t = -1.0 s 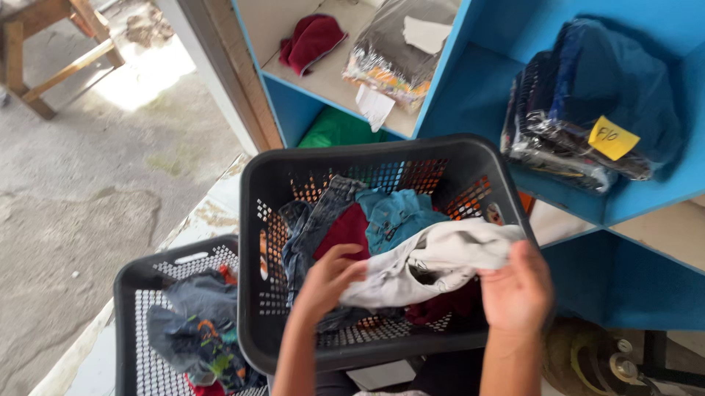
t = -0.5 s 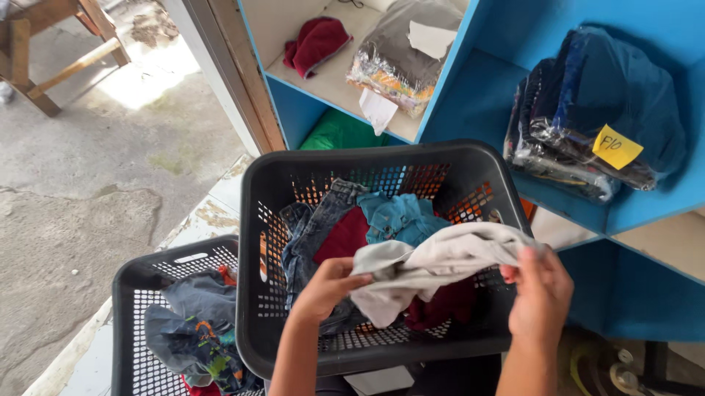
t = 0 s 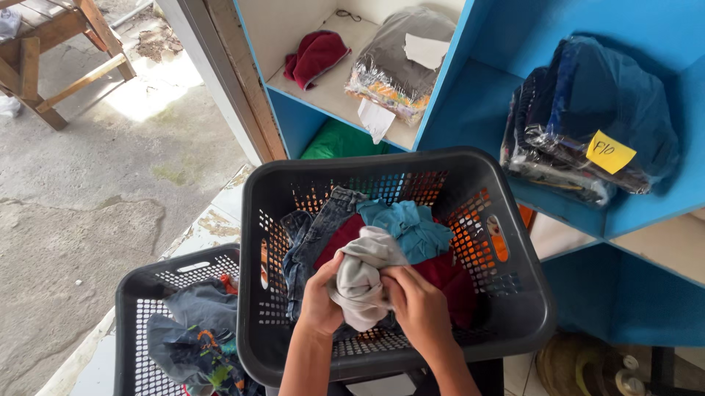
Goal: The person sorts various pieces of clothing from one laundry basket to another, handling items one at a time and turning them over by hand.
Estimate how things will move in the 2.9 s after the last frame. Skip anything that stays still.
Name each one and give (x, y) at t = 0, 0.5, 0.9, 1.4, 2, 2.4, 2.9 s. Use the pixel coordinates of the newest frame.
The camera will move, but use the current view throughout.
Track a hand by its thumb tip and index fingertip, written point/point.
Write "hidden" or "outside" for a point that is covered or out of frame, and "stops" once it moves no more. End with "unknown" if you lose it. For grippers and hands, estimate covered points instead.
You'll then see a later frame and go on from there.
light gray-white garment: (365, 276) (364, 297) (393, 279) (363, 291) (381, 293) (361, 289) (415, 281)
left hand: (335, 256)/(356, 254) (364, 300)/(371, 252) (350, 283)/(349, 263) (362, 273)/(355, 251) (352, 291)/(369, 260) (357, 291)/(356, 249) (360, 272)/(355, 257)
right hand: (386, 279)/(384, 270) (381, 296)/(375, 287) (470, 267)/(469, 285) (378, 293)/(379, 283) (428, 263)/(433, 272) (385, 291)/(390, 296) (486, 274)/(470, 292)

